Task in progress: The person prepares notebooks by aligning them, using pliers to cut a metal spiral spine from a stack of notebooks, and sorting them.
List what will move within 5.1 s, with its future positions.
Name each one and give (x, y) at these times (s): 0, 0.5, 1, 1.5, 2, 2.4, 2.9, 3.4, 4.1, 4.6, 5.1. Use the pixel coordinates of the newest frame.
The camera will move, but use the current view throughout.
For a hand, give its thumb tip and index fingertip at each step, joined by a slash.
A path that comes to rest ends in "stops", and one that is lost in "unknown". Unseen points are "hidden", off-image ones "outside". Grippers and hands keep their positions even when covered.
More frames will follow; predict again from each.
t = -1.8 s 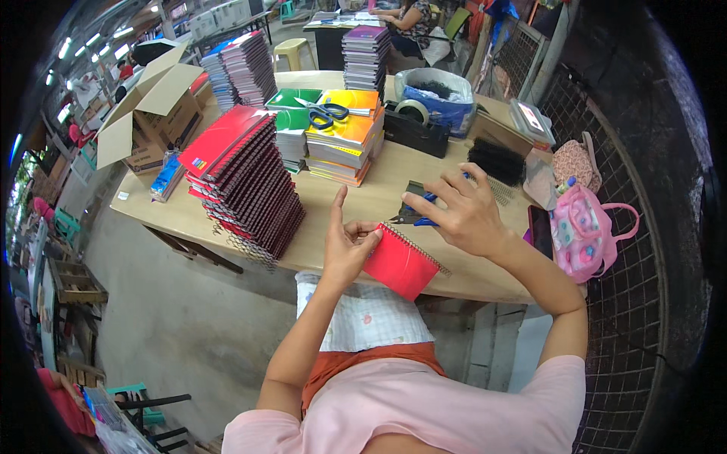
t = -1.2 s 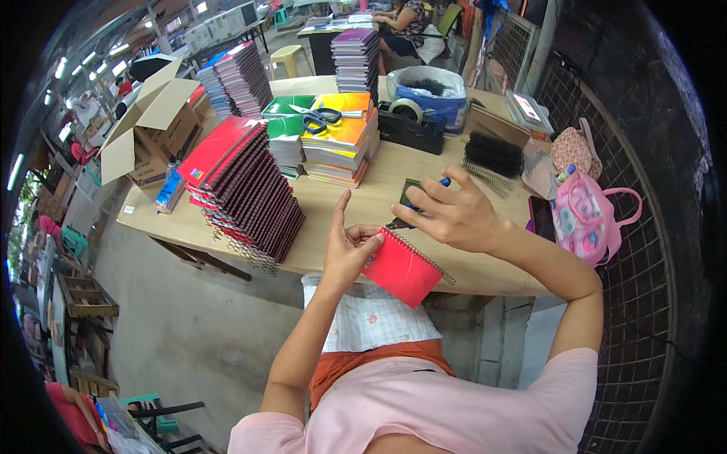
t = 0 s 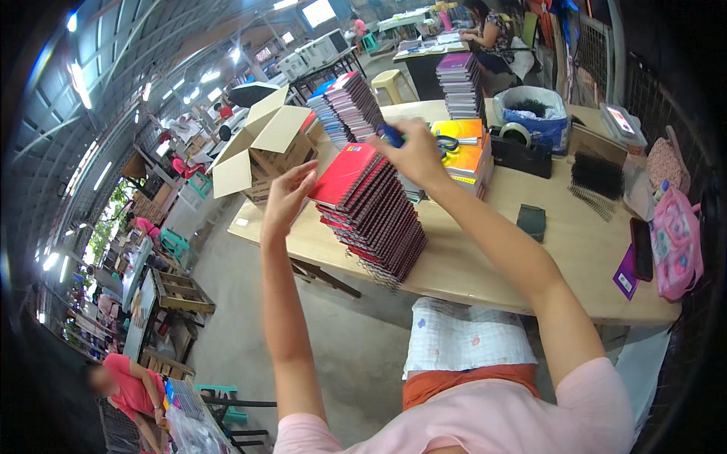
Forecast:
blue-handled cutting pliers: (391, 135) (480, 254) (480, 254) (480, 254) (480, 254) (480, 254) (480, 254) (478, 253) (414, 275) stops
red spiral notebook: (344, 174) (344, 174) (344, 174) (343, 179) (332, 188) (343, 176) (353, 168) (352, 178) stops
stack of red spiral notebooks: (373, 221) (373, 221) (362, 233) (366, 216) (363, 223) (370, 213) (368, 211) (377, 237) stops
left hand: (309, 173)/(312, 160) (276, 188)/(314, 157) (275, 188)/(323, 158) (323, 195)/(349, 185) (348, 229)/(360, 219) (353, 218)/(363, 207) (287, 173)/(316, 157) (368, 281)/(354, 272) (393, 279)/(388, 277) stops
right hand: (377, 143)/(397, 135) (428, 190)/(429, 172) (344, 191)/(347, 150) (374, 210)/(399, 169) (402, 237)/(428, 219) (405, 229)/(429, 211) (377, 137)/(384, 138) (482, 271)/(483, 246) (417, 288)/(420, 268) stops

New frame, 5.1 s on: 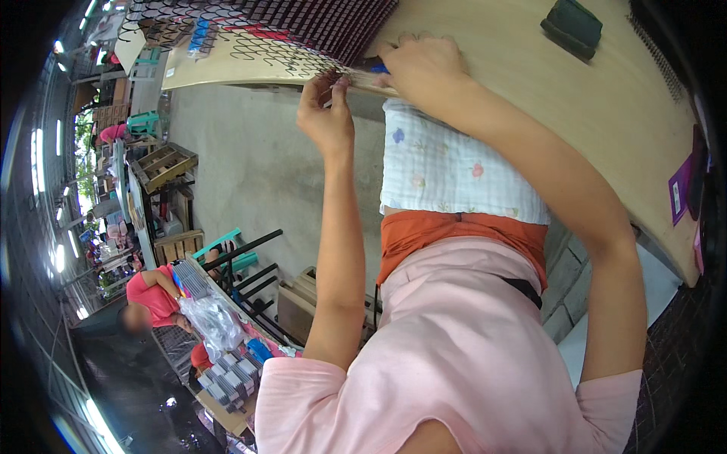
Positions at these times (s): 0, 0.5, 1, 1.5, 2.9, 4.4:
bunch of black spiral wire offcuts: (329, 83) (328, 85) (328, 82) (325, 80) (321, 78) (310, 73)
left hand: (342, 78)/(333, 74) (339, 77)/(333, 74) (339, 76)/(334, 74) (337, 75)/(331, 71) (334, 72)/(330, 67) (322, 68)/(317, 60)
right hand: (381, 83)/(390, 58) (378, 80)/(382, 47) (372, 83)/(381, 51) (372, 79)/(385, 49) (370, 85)/(383, 58) (373, 67)/(378, 48)

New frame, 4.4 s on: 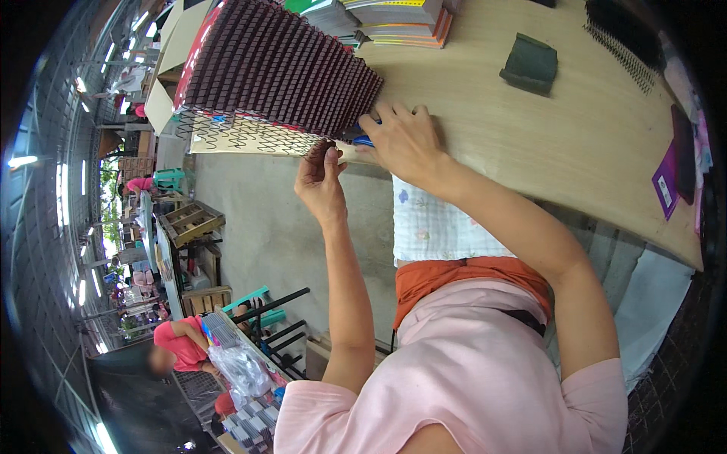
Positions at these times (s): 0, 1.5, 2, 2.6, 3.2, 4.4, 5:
blue-handled cutting pliers: (362, 136) (364, 133) (359, 134) (354, 128) (346, 133) (339, 121) (336, 122)
bunch of black spiral wire offcuts: (320, 152) (314, 154) (309, 153) (308, 156) (303, 159) (292, 155) (288, 155)
left hand: (329, 148)/(324, 141) (325, 150)/(319, 142) (316, 150)/(314, 142) (317, 140)/(314, 139) (314, 142)/(307, 141) (299, 136)/(292, 133) (296, 137)/(293, 133)
right hand: (369, 144)/(371, 126) (366, 148)/(372, 125) (369, 135)/(365, 123) (360, 136)/(362, 116) (347, 143)/(353, 120) (348, 136)/(349, 108) (345, 134)/(348, 109)

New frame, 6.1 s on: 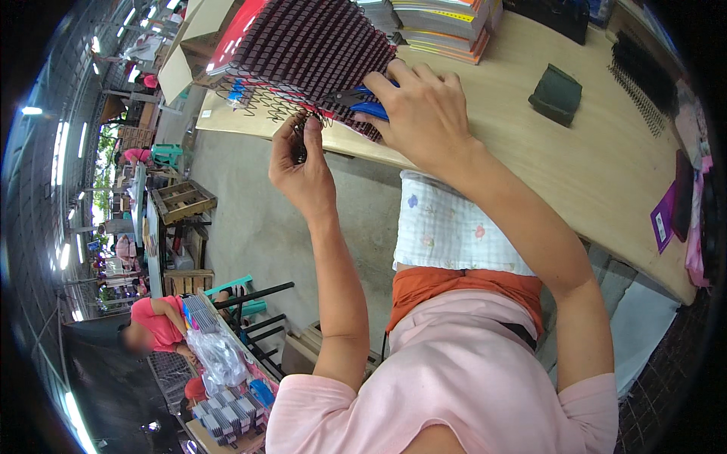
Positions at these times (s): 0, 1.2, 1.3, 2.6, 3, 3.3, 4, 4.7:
blue-handled cutting pliers: (366, 101) (481, 107) (485, 106) (351, 98) (354, 88) (350, 91) (347, 83) (342, 81)
bunch of black spiral wire offcuts: hidden hidden hidden (291, 112) (288, 111) (288, 108) (278, 109) (271, 103)
right hand: (373, 106)/(375, 88) (470, 103)/(456, 108) (469, 103)/(454, 109) (354, 111)/(367, 83) (361, 99)/(372, 80) (367, 98)/(365, 83) (363, 93)/(363, 71) (362, 83)/(363, 73)

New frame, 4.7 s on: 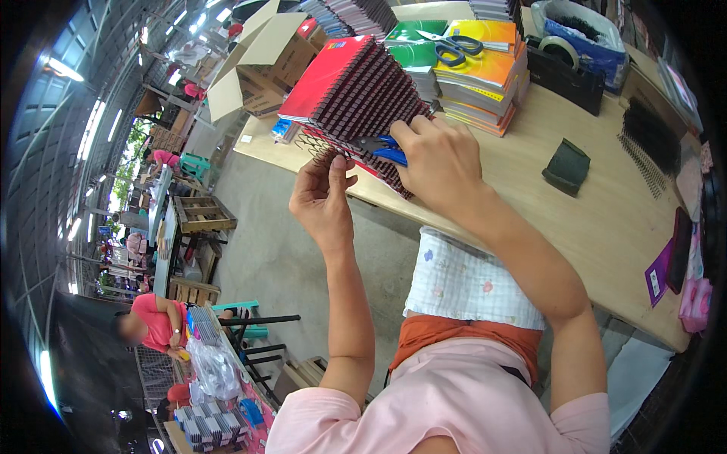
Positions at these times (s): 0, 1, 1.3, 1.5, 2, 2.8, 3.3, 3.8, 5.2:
blue-handled cutting pliers: (386, 148) (365, 145) (378, 134) (372, 141) (374, 133) (377, 129) (383, 157) (389, 150) (362, 136)
bunch of black spiral wire offcuts: (326, 157) (316, 147) (320, 150) (318, 149) (316, 149) (333, 164) (331, 164) (323, 173) (298, 155)
left hand: (337, 156)/(333, 150) (328, 149)/(318, 140) (327, 151)/(325, 145) (326, 152)/(321, 144) (327, 149)/(314, 139) (317, 166)/(325, 160) (324, 166)/(321, 160) (304, 176)/(317, 166) (304, 139)/(302, 137)
right hand: (402, 152)/(404, 144) (374, 154)/(386, 137) (374, 150)/(393, 128) (370, 154)/(387, 131) (375, 144)/(390, 124) (374, 146)/(391, 120) (404, 157)/(399, 143) (402, 158)/(404, 142) (388, 140)/(385, 120)

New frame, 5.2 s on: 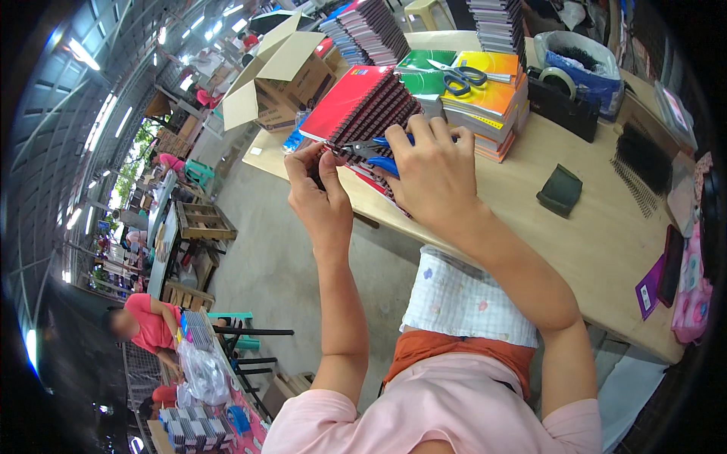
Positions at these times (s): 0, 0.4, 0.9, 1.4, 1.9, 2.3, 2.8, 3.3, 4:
blue-handled cutting pliers: (376, 153) (381, 153) (374, 152) (624, 236) (612, 228) (421, 182) (377, 165) (384, 168) (383, 181)
bunch of black spiral wire offcuts: (317, 166) (315, 167) (316, 169) (544, 174) hidden hidden hidden hidden hidden
left hand: (324, 151)/(321, 150) (322, 153)/(321, 151) (321, 154)/(319, 150) (542, 152)/(553, 156) (574, 119)/(584, 113) (311, 92)/(315, 73) (339, 105)/(343, 87) stops
right hand: (398, 159)/(398, 141) (401, 159)/(399, 146) (393, 156)/(398, 145) (642, 230)/(617, 209) (622, 238)/(607, 204) (421, 202)/(434, 159) (374, 186)/(385, 144) (380, 183)/(390, 158) (380, 199)/(394, 162)

